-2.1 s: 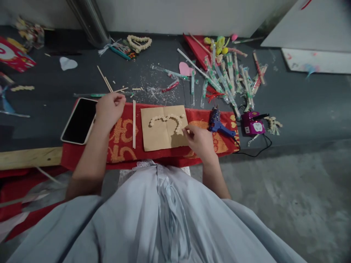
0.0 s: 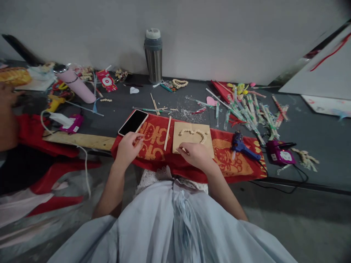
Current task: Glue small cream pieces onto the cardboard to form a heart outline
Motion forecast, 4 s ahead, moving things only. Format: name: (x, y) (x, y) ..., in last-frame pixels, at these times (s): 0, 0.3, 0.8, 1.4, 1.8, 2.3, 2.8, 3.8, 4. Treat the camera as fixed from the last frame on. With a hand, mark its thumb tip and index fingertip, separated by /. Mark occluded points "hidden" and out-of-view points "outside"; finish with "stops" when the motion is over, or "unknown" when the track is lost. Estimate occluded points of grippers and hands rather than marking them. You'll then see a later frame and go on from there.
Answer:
left hand: (141, 139)/(143, 137) (134, 134)/(135, 132) (142, 125)/(133, 117) (141, 126)/(132, 115) (142, 126)/(136, 116) (140, 127)/(135, 118) (140, 129)/(135, 121) (139, 132)/(135, 125) (137, 131)/(135, 126)
right hand: (179, 149)/(181, 151) (178, 148)/(180, 151) (178, 146)/(181, 150) (175, 143)/(179, 148) (175, 143)/(178, 147) (174, 143)/(176, 147) (173, 145)/(175, 148) (174, 146)/(176, 149) (174, 147)/(176, 151)

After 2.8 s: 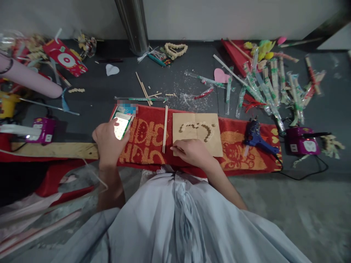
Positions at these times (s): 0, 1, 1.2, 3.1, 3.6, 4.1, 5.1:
red-handled shears: hidden hidden hidden (63, 113) (63, 113) (63, 113) (116, 88)
left hand: (128, 131)/(119, 120) (127, 135)/(120, 126) (124, 136)/(120, 129) (61, 119)/(55, 114) (56, 112)/(48, 108) (41, 107)/(39, 100) (104, 98)/(100, 85)
right hand: (172, 148)/(175, 149) (173, 150)/(176, 151) (173, 152)/(177, 153) (189, 158)/(186, 156) (185, 156)/(184, 156) (184, 155)/(184, 157) (183, 151)/(180, 151)

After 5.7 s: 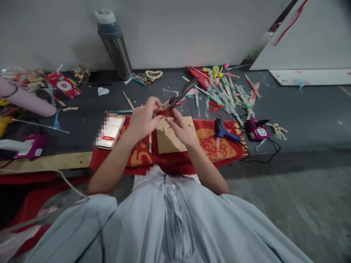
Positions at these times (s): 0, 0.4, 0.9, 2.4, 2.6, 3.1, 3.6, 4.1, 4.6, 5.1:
wooden chopstick: (150, 137) (150, 137) (150, 137) (150, 137) (150, 137) (150, 137) (150, 137) (154, 130) (149, 125) (149, 127)
red-handled shears: (173, 103) (171, 108) (160, 115) (163, 131) (169, 130) (197, 129) (207, 131) (205, 135) stops
left hand: (160, 117)/(160, 107) (166, 125)/(160, 115) (160, 131)/(157, 123) (159, 138)/(163, 134) (157, 139)/(161, 137) (159, 137)/(162, 137) (164, 139)/(163, 142) (152, 130)/(147, 132) (145, 126)/(144, 129) (145, 129)/(144, 132)
right hand: (166, 119)/(164, 108) (166, 118)/(163, 116) (169, 124)/(167, 115) (163, 145)/(161, 142) (168, 144)/(166, 144) (194, 142)/(191, 141) (204, 145)/(201, 143) (202, 149)/(199, 146) stops

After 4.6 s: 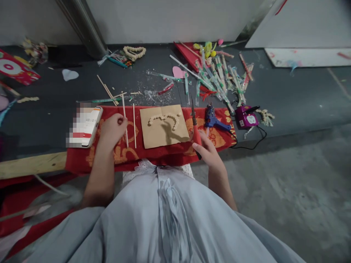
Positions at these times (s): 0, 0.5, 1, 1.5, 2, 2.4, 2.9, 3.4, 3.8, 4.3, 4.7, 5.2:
wooden chopstick: (125, 121) (124, 124) (126, 123) (135, 122) (138, 128) (136, 127) (134, 120) (134, 121) (134, 121) (135, 123) (134, 126) (137, 122)
red-handled shears: (195, 128) (194, 128) (192, 128) (179, 130) (164, 129) (161, 132) (155, 135) (155, 135) (155, 135) (153, 136) (153, 139) (159, 134)
left hand: (126, 120)/(126, 123) (125, 124)/(125, 127) (127, 124)/(127, 127) (136, 125)/(135, 129) (141, 131)/(139, 136) (135, 133)/(133, 139) (137, 124)/(140, 121) (136, 127)/(141, 125) (136, 127)/(140, 123) (143, 125)/(143, 123) (149, 128)/(143, 124) (146, 125)/(146, 126)
right hand: (191, 144)/(189, 140) (189, 145)/(188, 142) (189, 147)/(187, 143) (179, 153)/(177, 149) (169, 156)/(168, 151) (168, 155)/(167, 153) (162, 159)/(162, 156) (163, 163)/(162, 157) (163, 162)/(162, 157) (162, 159)/(160, 155) (163, 157)/(163, 140) (167, 148)/(165, 137)

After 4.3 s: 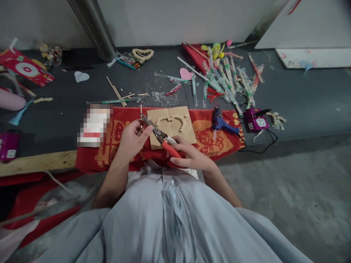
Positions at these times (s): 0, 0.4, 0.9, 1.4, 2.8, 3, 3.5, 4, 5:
wooden chopstick: (143, 124) (143, 127) (146, 122) (150, 123) (154, 94) (146, 91) (152, 91) (150, 93) (154, 113)
red-handled shears: (161, 137) (160, 140) (166, 135) (168, 132) (177, 103) (177, 104) (172, 108) (171, 112) (167, 106)
left hand: (152, 126)/(150, 124) (157, 130)/(151, 125) (155, 126)/(154, 126) (152, 125)/(155, 126) (155, 92)/(159, 98) (149, 90)/(153, 95) (155, 92)/(157, 95) (157, 98)/(155, 103) (164, 112)/(155, 123)
right hand: (169, 160)/(167, 156) (170, 159)/(170, 141) (174, 150)/(172, 138) (175, 146)/(176, 137) (183, 113)/(185, 113) (184, 113)/(187, 111) (184, 116)/(185, 112) (183, 119)/(183, 114) (172, 120)/(173, 117)

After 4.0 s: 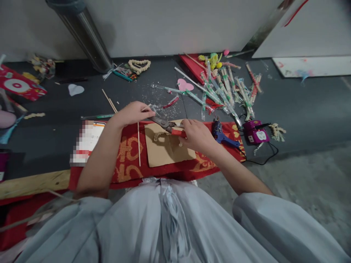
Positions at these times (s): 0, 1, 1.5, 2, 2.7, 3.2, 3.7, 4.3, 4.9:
wooden chopstick: (147, 110) (151, 135) (145, 132) (140, 128) (135, 124) stops
red-handled shears: (169, 128) (165, 123) (156, 128) (159, 138) (157, 144) (157, 144) (155, 144) (154, 145) (158, 141)
left hand: (155, 115)/(152, 118) (161, 135)/(153, 144) (156, 135)/(149, 142) unknown
right hand: (182, 135)/(182, 129) (170, 138)/(171, 134) (164, 136)/(164, 137) (161, 147)/(162, 145) (161, 147)/(160, 151) (163, 145)/(159, 150) (157, 169)/(157, 147) (158, 163)/(155, 151) (163, 154)/(163, 143)

